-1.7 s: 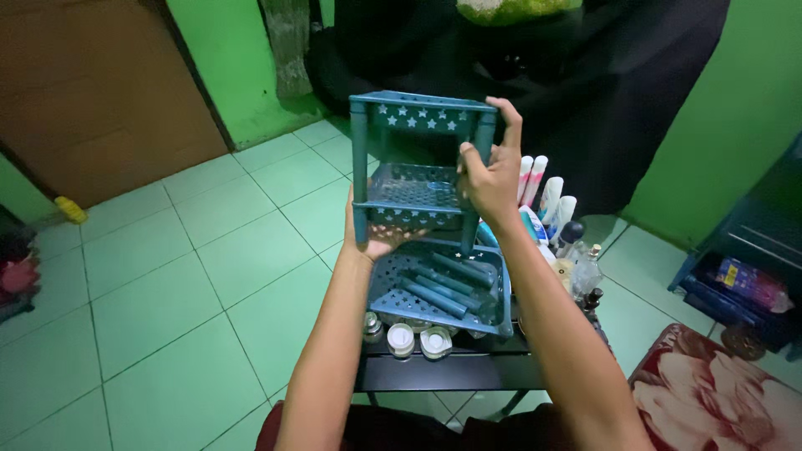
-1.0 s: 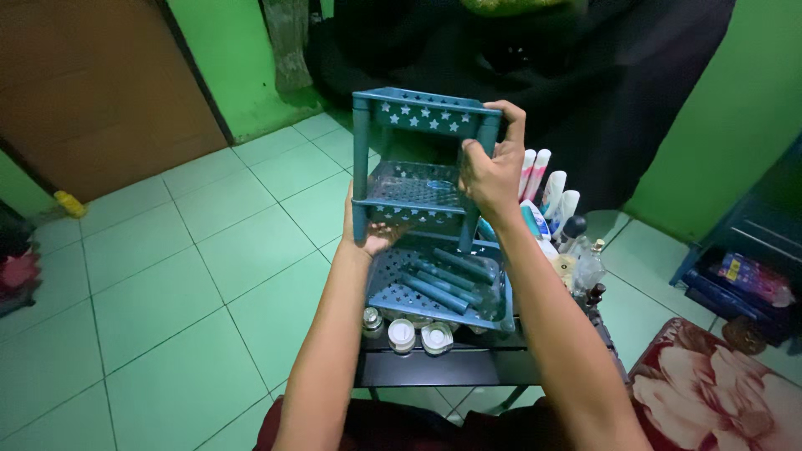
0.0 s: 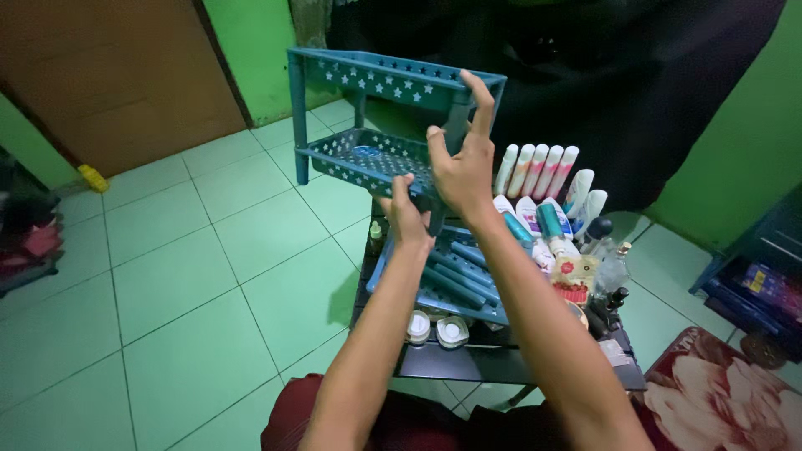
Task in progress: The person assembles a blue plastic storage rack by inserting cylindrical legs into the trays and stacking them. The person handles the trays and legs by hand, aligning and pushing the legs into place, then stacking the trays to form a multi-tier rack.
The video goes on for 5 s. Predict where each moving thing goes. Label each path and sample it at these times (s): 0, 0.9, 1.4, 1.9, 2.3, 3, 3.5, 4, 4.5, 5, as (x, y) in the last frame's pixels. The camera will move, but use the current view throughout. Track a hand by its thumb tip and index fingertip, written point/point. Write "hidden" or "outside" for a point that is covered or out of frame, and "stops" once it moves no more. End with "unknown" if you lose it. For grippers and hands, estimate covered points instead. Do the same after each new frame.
blue two-tier plastic rack: (388, 125) (385, 128) (366, 130) (369, 132) (370, 132) (414, 119) (398, 128) (404, 132) (405, 129) (428, 135)
left hand: (403, 175)/(400, 170) (411, 177)/(403, 177) (404, 190)/(370, 181) (404, 192)/(371, 181) (405, 193)/(369, 186) (318, 158)/(349, 157) (383, 187)/(364, 178) (391, 193)/(363, 184) (380, 193)/(365, 177) (385, 181)/(394, 180)
right hand: (433, 127)/(468, 70) (443, 129)/(482, 84) (478, 94)/(455, 149) (475, 108)/(463, 157) (477, 106)/(461, 154) (550, 77)/(512, 111) (457, 106)/(421, 152) (457, 118)/(448, 169) (479, 111)/(468, 166) (533, 110)/(494, 143)

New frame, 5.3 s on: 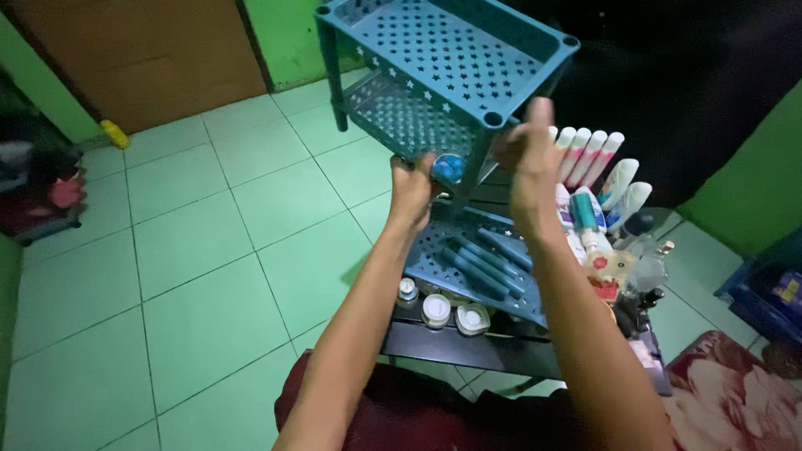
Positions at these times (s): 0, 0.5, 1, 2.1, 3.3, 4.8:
blue two-tier plastic rack: (439, 90) (422, 104) (435, 109) (441, 111) (422, 115) (462, 125)
left hand: (430, 155)/(418, 148) (426, 167)/(408, 161) (418, 168)/(414, 164) (441, 180)/(418, 169) (442, 172)/(405, 169) (392, 160)/(390, 151)
right hand: (548, 109)/(511, 146) (521, 116)/(476, 140) (598, 90)/(573, 91) (553, 120)/(548, 105) (548, 148)/(523, 143) (552, 133)/(528, 153)

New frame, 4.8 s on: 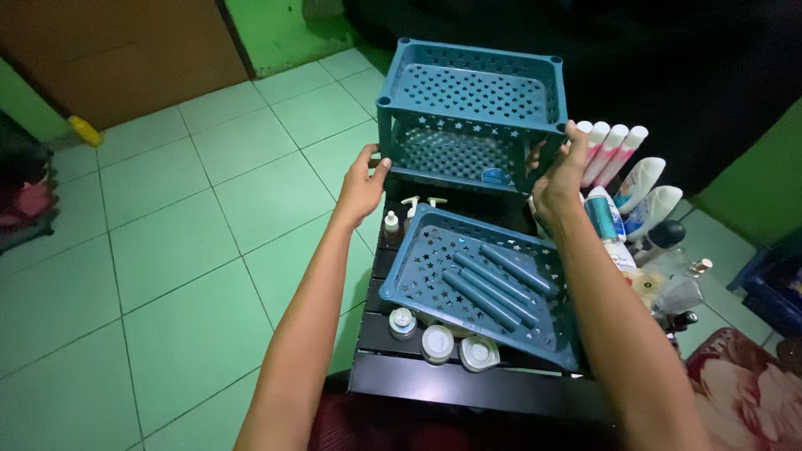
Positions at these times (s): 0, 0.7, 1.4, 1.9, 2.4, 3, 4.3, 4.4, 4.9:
blue perforated plastic tray: (484, 284) (484, 284) (484, 284) (481, 278) (483, 269) (492, 250) (500, 247) stops
bunch of blue cylindrical legs: (496, 286) (496, 286) (496, 286) (496, 286) (497, 277) (505, 260) (492, 260) (489, 260) (490, 225)
left hand: (387, 160)/(385, 149) (391, 174)/(388, 162) (383, 186)/(372, 167) (405, 249)/(392, 251) (404, 254)/(400, 254) (402, 251)/(401, 235) (412, 249)/(408, 231) (410, 249)/(406, 231) (403, 247)/(400, 229)
right hand: (575, 126)/(545, 149) (567, 125)/(532, 135) (597, 153)/(574, 151) (586, 267)/(596, 272) (567, 293)/(581, 274) (589, 263)/(600, 249) (490, 297)/(508, 227) (486, 297)/(503, 230) (492, 251)/(504, 212)

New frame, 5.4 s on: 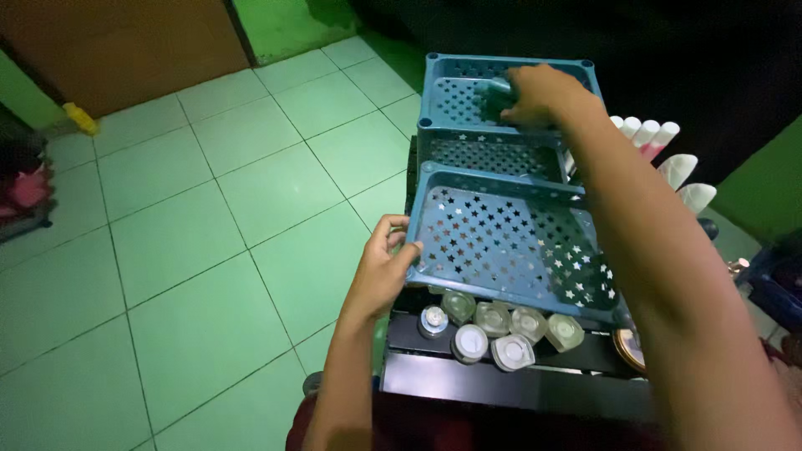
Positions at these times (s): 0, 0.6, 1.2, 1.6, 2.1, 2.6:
blue perforated plastic tray: (511, 244) (515, 243) (511, 226) (530, 211) (524, 200) (527, 130)
blue cylindrical leg: hidden (526, 93) (796, 116) (671, 324) (651, 319) (675, 277)
left hand: (419, 244)/(415, 225) (421, 244)/(416, 223) (407, 235)/(405, 215) (419, 233)/(419, 213) (566, 305)/(563, 272) (575, 207)/(586, 181)
right hand: (496, 119)/(508, 81) (537, 124)/(541, 111) outside (719, 260)/(661, 278) (666, 253)/(655, 263) (732, 239)/(692, 226)

